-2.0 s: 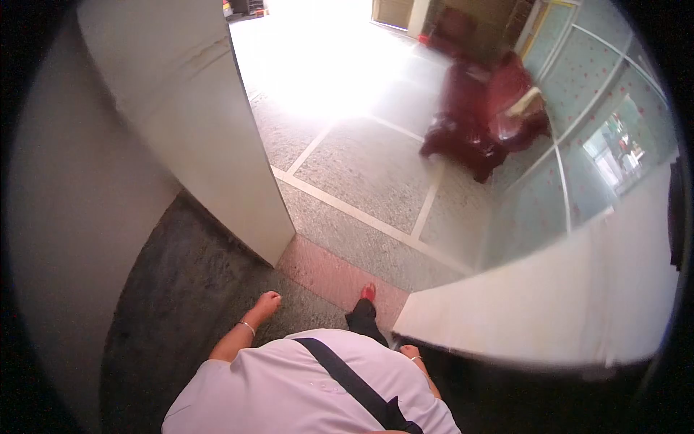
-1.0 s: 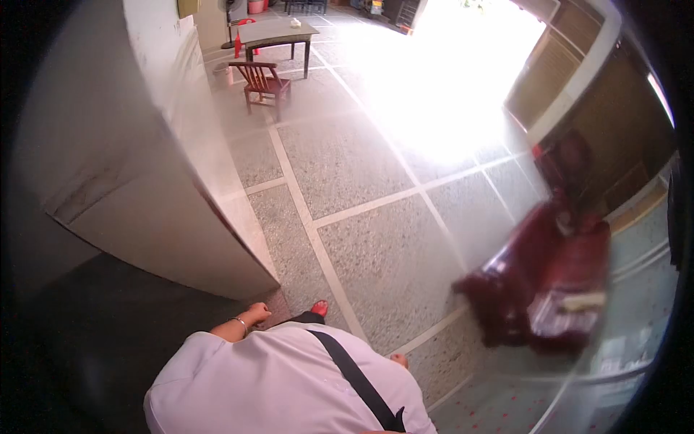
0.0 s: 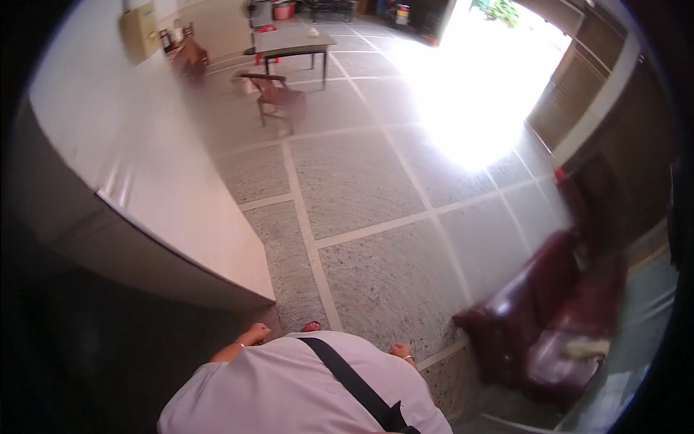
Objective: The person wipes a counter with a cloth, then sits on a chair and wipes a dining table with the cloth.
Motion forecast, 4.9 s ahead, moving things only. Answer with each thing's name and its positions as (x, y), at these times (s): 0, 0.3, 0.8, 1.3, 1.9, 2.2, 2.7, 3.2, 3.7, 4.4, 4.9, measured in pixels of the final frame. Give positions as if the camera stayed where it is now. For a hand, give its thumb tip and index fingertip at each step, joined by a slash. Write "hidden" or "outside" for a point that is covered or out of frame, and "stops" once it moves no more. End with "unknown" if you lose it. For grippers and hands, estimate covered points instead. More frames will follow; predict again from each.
left hand: (270, 330)/(269, 335) (282, 318)/(281, 321) (285, 313)/(283, 316) (281, 311)/(279, 314) (286, 304)/(282, 306) (290, 309)/(286, 312) (267, 329)/(266, 333) (264, 393)/(272, 397) (246, 415)/(252, 421) (275, 333)/(276, 336) (285, 304)/(287, 310)
right hand: (392, 346)/(390, 347) (396, 353)/(395, 353) (394, 348)/(392, 350) (393, 350)/(392, 351) (393, 357)/(390, 359) (399, 356)/(398, 361) (358, 300)/(359, 302) (320, 284)/(322, 285) (286, 327)/(288, 324) (417, 311)/(419, 315) (392, 294)/(393, 296)

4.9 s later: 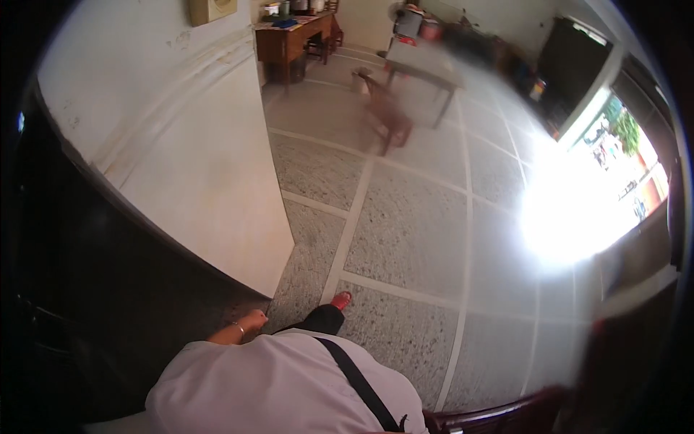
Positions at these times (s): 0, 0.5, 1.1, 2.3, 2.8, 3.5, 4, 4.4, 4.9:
left hand: (266, 320)/(265, 325) (322, 252)/(320, 255) (348, 228)/(346, 234) (305, 156)/(300, 158) (289, 89)/(290, 88) (283, 25)/(282, 26) (289, 24)/(285, 20) (288, 24)/(286, 21) (283, 10)/(281, 12)
right hand: (371, 368)/(372, 369) (425, 306)/(423, 308) (457, 273)/(455, 275) (394, 149)/(394, 149) (346, 79)/(347, 83) (348, 82)/(348, 85) (349, 64)/(348, 66) (349, 72)/(350, 74) (346, 75)/(346, 77)

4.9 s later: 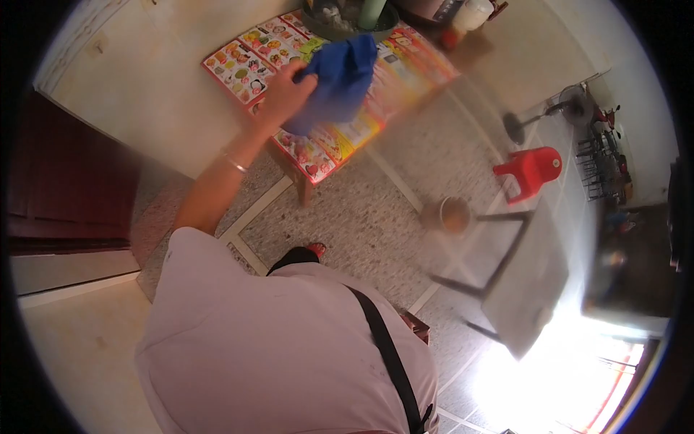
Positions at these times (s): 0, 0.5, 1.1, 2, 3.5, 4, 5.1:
blue cloth: (336, 81) (308, 130) (361, 197) (298, 129) (275, 42) (246, 66) (400, 141)
left hand: (314, 76)/(309, 72) (331, 122)/(322, 99) (383, 191)/(385, 174) (309, 126)/(310, 106) (286, 27)/(283, 18) (254, 51)/(248, 40) (404, 111)/(408, 114)

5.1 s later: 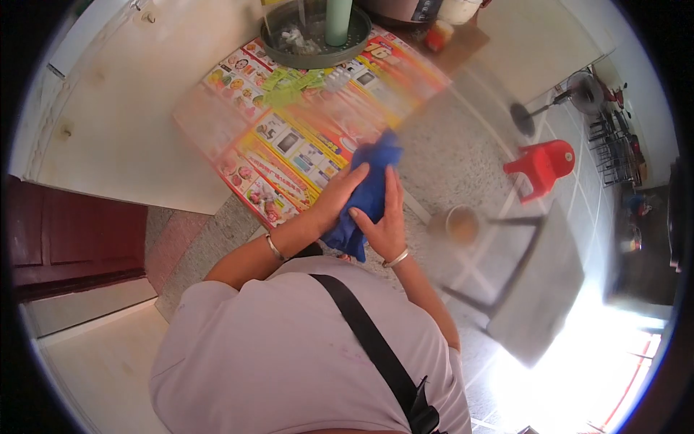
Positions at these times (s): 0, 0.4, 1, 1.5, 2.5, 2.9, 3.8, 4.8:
blue cloth: (367, 195) (394, 156) (352, 116) (417, 83) (449, 82) (418, 64) (484, 55) (484, 43)
left hand: (364, 165)/(374, 162) (348, 122)/(354, 112) (338, 95)/(344, 83) (375, 103)/(375, 88) (390, 112)/(393, 97) (389, 113)/(391, 96) (406, 81)/(407, 70) (451, 43)/(428, 27)
right hand: (358, 207)/(390, 168) (400, 164)/(404, 126) (357, 127)/(343, 106) (419, 81)/(420, 60) (451, 78)/(453, 63) (413, 53)/(415, 42) (485, 55)/(487, 44) (485, 38)/(485, 32)

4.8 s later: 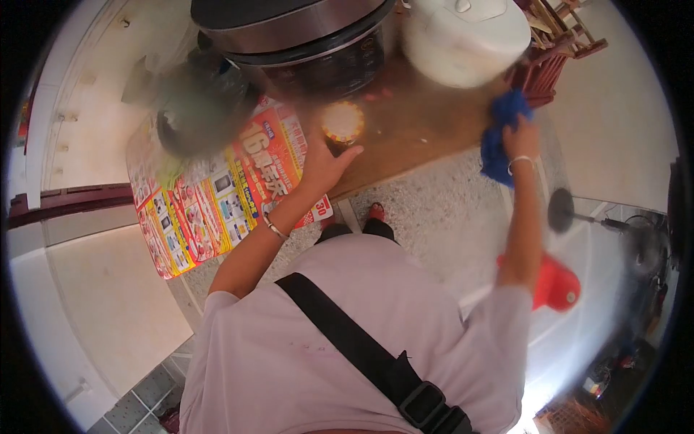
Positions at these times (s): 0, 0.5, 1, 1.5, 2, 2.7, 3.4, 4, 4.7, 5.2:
blue cloth: (502, 136) (424, 198) (319, 161) (343, 215) (409, 271) (407, 314) (438, 364) (450, 377) (426, 389) (471, 382)
small jar with yellow-rimmed lid: (342, 126) (304, 130) (230, 157) (237, 155) (240, 153) (240, 153) hidden hidden hidden hidden
left hand: (360, 150)/(327, 112) (318, 156)/(295, 125) (243, 172)/(221, 151) (244, 172)/(221, 147) (236, 192)/(216, 171) (364, 261)/(371, 259) (473, 262)/(472, 257) (523, 232)/(521, 229) (541, 304)/(538, 301) (536, 328)/(534, 325)
right hand: (507, 128)/(519, 114) (433, 197)/(442, 170) (317, 146)/(319, 119) (351, 224)/(347, 195) (408, 283)/(419, 271) (415, 308)/(423, 303) (439, 370)/(441, 376) (449, 385)/(441, 395) (426, 396)/(417, 402) (471, 380)/(468, 389)

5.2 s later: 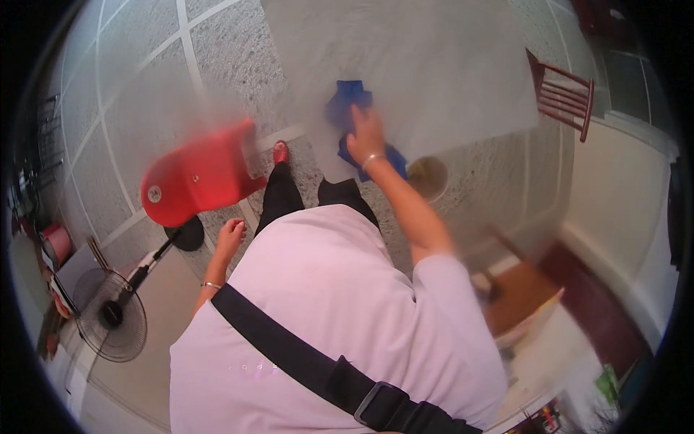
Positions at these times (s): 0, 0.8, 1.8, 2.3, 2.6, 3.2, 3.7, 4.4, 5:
blue cloth: (358, 128) (355, 160) (303, 19) (335, 6) (350, 92) (416, 99) (495, 103) (491, 6) outside
left hand: (243, 222)/(245, 220) (196, 195)/(198, 196) (164, 111)/(168, 115) (161, 74)/(165, 77) (161, 48)/(163, 52) outside outside outside outside
right hand: (356, 131)/(357, 104) (358, 158)/(386, 153) (302, 9)/(331, 5) (350, 0)/outside (366, 90)/(389, 106) (433, 101)/(445, 125) (508, 104)/(515, 121) (489, 1)/(503, 2) outside

